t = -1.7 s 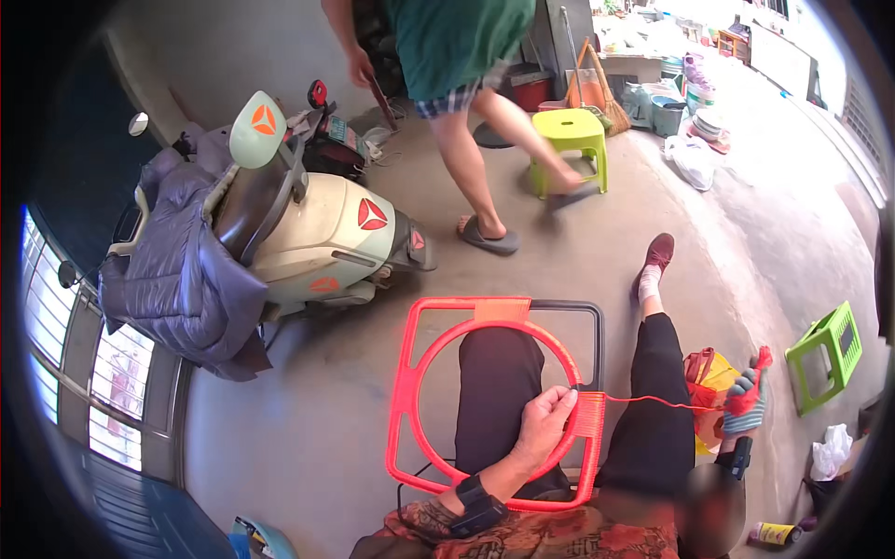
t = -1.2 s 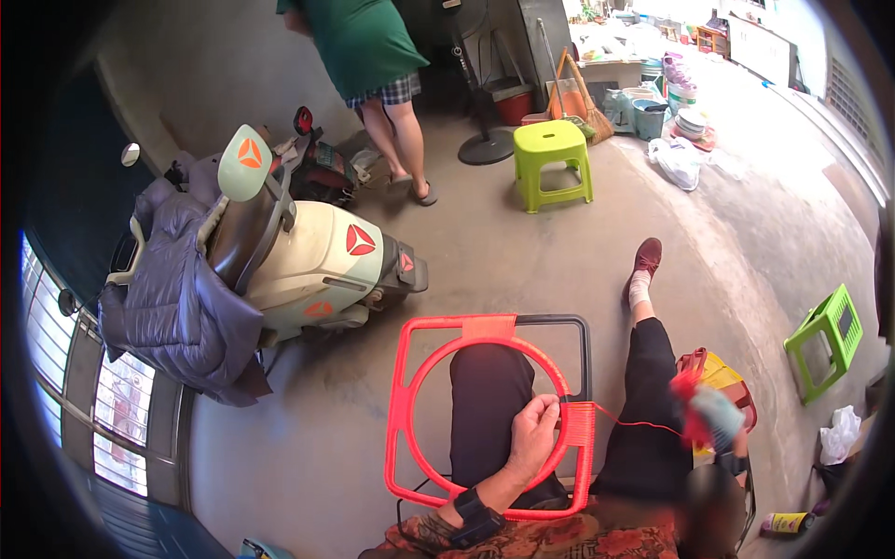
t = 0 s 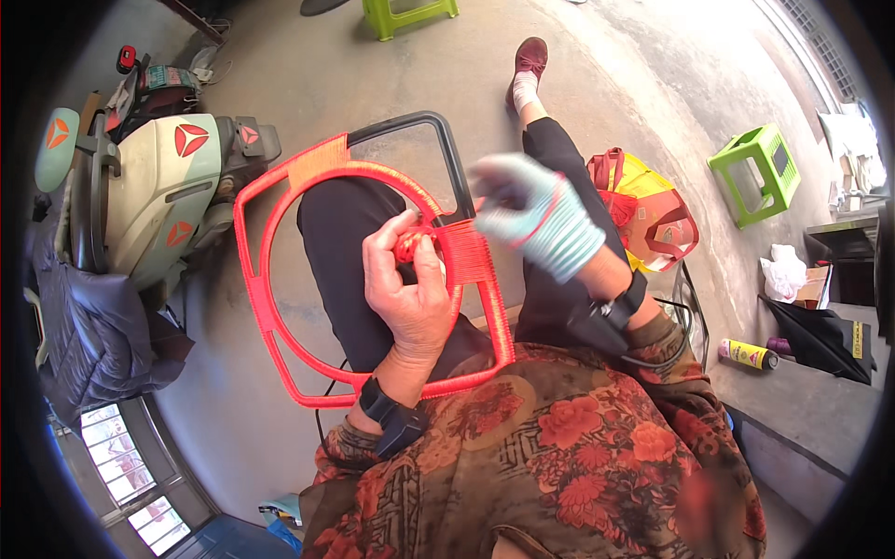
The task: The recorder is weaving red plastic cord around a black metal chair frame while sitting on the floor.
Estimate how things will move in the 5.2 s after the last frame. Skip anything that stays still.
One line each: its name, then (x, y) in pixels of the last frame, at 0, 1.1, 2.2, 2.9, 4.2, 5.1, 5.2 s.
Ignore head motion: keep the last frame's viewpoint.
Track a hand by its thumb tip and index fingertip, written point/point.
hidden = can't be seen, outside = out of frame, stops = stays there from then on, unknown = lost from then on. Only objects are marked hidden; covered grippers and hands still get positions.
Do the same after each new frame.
bundle of red plastic cord: (414, 246) (527, 247) (519, 239) (553, 234) (437, 196) (585, 200) (567, 209)
left hand: (418, 238)/(406, 215) (420, 224)/(431, 223) (442, 237)/(452, 241) (484, 246)/(498, 241) (444, 236)/(447, 225) stops
right hand: (479, 215)/(475, 174) (502, 219)/(499, 234) (485, 227)/(494, 237) (540, 194)/(532, 208) (525, 191)/(520, 204) (612, 150)/(579, 147) (570, 177)/(547, 174)

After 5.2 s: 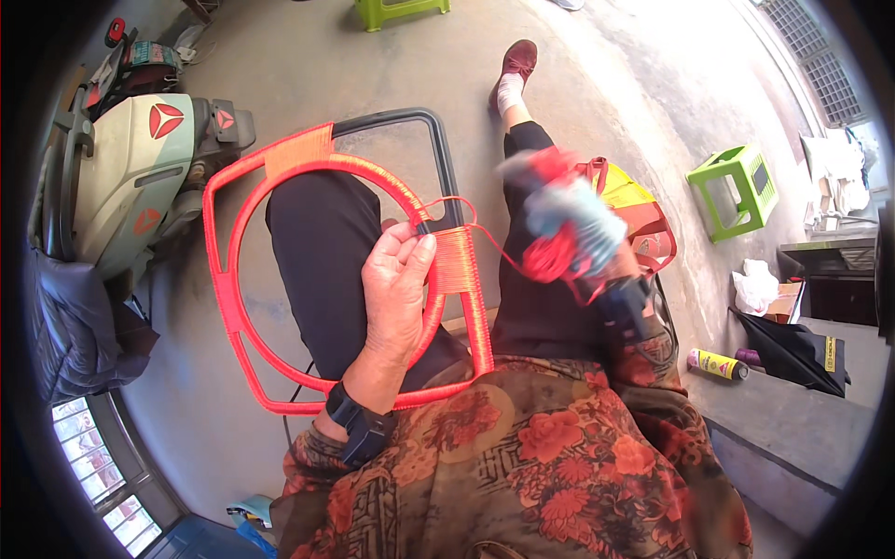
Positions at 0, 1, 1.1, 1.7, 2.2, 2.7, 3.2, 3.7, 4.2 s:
bundle of red plastic cord: (551, 217) (645, 231) (652, 231) (583, 232) (436, 241) (641, 176) (510, 241) (537, 217) (551, 176)
left hand: (427, 241)/(427, 224) (461, 251)/(463, 237) (461, 250)/(463, 236) (412, 248)/(417, 242) (422, 259)/(401, 230) (412, 232)/(417, 230) (414, 232)/(418, 230) (458, 244)/(463, 237) (422, 241)/(436, 235)
right hand: (557, 184)/(532, 180) (678, 171)/(662, 169) (687, 182)/(673, 180) (442, 239)/(438, 197) (439, 242)/(434, 210) (656, 154)/(644, 155) (498, 204)/(496, 235) (542, 165)/(537, 192) (538, 181)/(553, 172)

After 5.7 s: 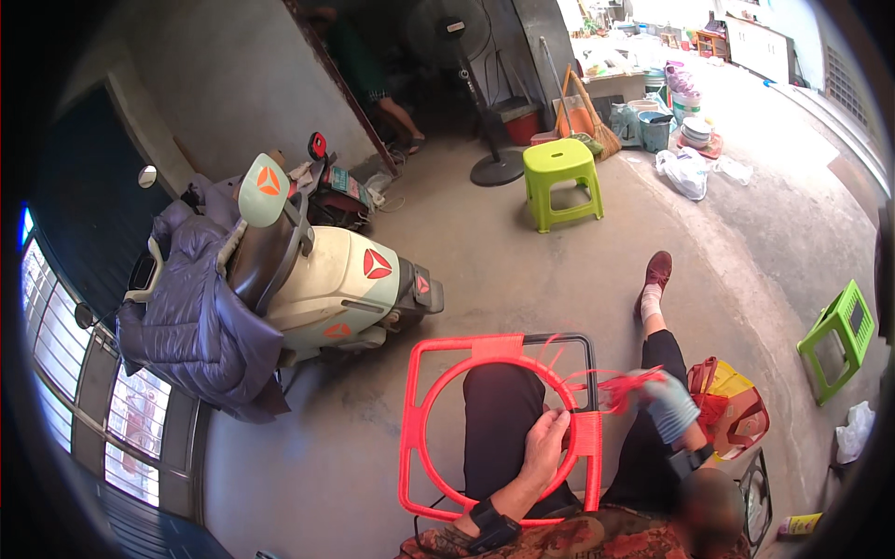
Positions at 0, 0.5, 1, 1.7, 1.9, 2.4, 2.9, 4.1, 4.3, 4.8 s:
bundle of red plastic cord: (629, 387) (671, 390) (709, 382) (629, 400) (627, 408) (721, 411) (676, 407) (605, 402) (603, 415) (720, 368)
left hand: (563, 414)/(572, 409) (569, 417)/(573, 405) (566, 414)/(571, 410) (573, 414)/(575, 410) (578, 417)/(578, 414) (595, 430)/(602, 422) (580, 413)/(586, 410) (568, 414)/(564, 406) (565, 413)/(575, 415) (577, 414)/(583, 413)
right hand: (645, 386)/(633, 381) (699, 361)/(683, 365) (726, 348)/(715, 346) (638, 367)/(628, 384) (623, 388)/(623, 411) (756, 376)/(742, 371) (675, 420)/(671, 409) (618, 397)/(622, 393) (621, 417)/(630, 413) (737, 346)/(736, 353)

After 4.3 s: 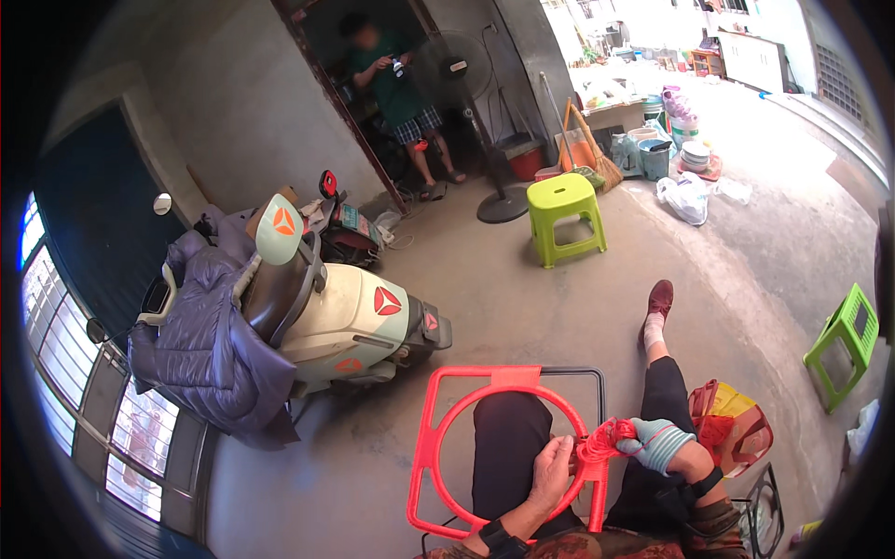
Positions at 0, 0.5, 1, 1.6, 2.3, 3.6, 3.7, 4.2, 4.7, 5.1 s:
bundle of red plastic cord: (604, 440) (722, 389) (631, 462) (677, 432) (634, 456) (626, 452) stops
right hand: (621, 441)/(630, 437) (738, 366)/(738, 373) (619, 446)/(616, 462) (684, 390)/(678, 404) (630, 427)/(618, 431) (604, 432)/(610, 445) stops

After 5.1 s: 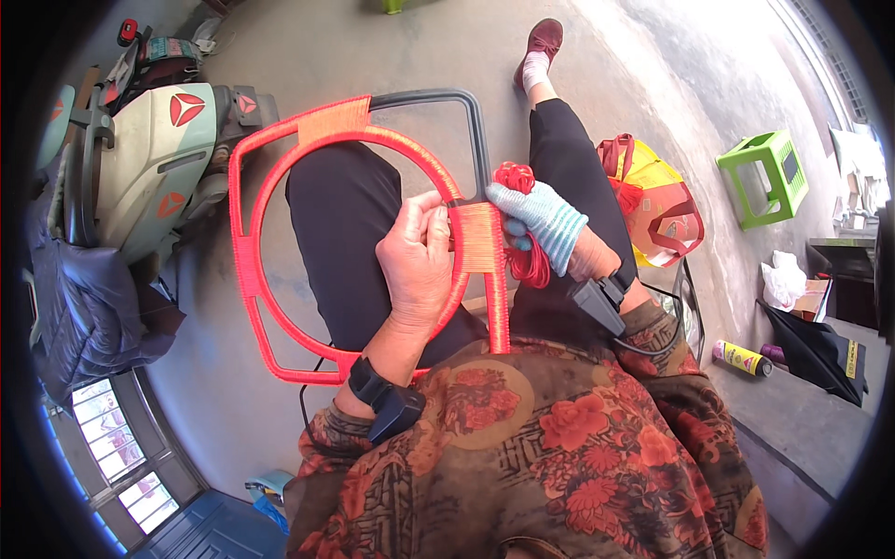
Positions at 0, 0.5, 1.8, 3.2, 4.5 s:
bundle of red plastic cord: (523, 226) (567, 201) (531, 154) (673, 191) (508, 198)
left hand: (442, 210)/(443, 202) (440, 200)/(452, 201) (439, 203)/(450, 193) (475, 223)/(476, 208) (421, 203)/(419, 191)
right hand: (489, 189)/(500, 212) (555, 144)/(542, 161) (580, 153)/(568, 147) (709, 155)/(694, 157) (546, 167)/(549, 156)

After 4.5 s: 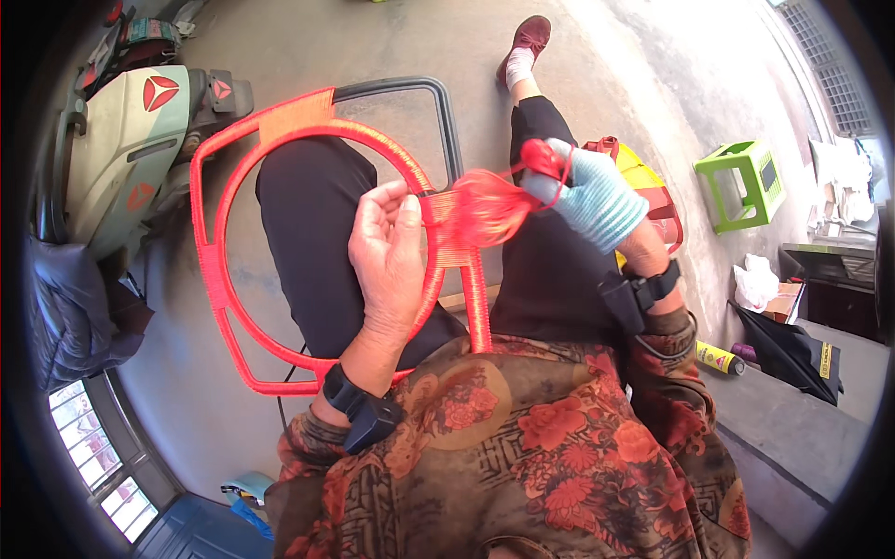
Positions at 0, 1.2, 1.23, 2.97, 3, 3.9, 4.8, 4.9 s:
bundle of red plastic cord: (498, 198) (620, 179) (627, 178) (511, 223) (512, 222) (367, 156) (683, 181) (661, 174)
left hand: (409, 200)/(406, 187) (412, 195)/(417, 194) (414, 194)/(419, 193) (445, 218)/(434, 210) (446, 218)/(436, 210) (409, 200)/(418, 190) (423, 200)/(419, 183) (428, 201)/(426, 187)
right hand: (540, 169)/(542, 158) (607, 158)/(609, 152) (619, 157)/(621, 152) (479, 185)/(485, 205) (485, 179)/(488, 197) (476, 164)/(477, 150) (711, 146)/(690, 135) (689, 138)/(664, 134)

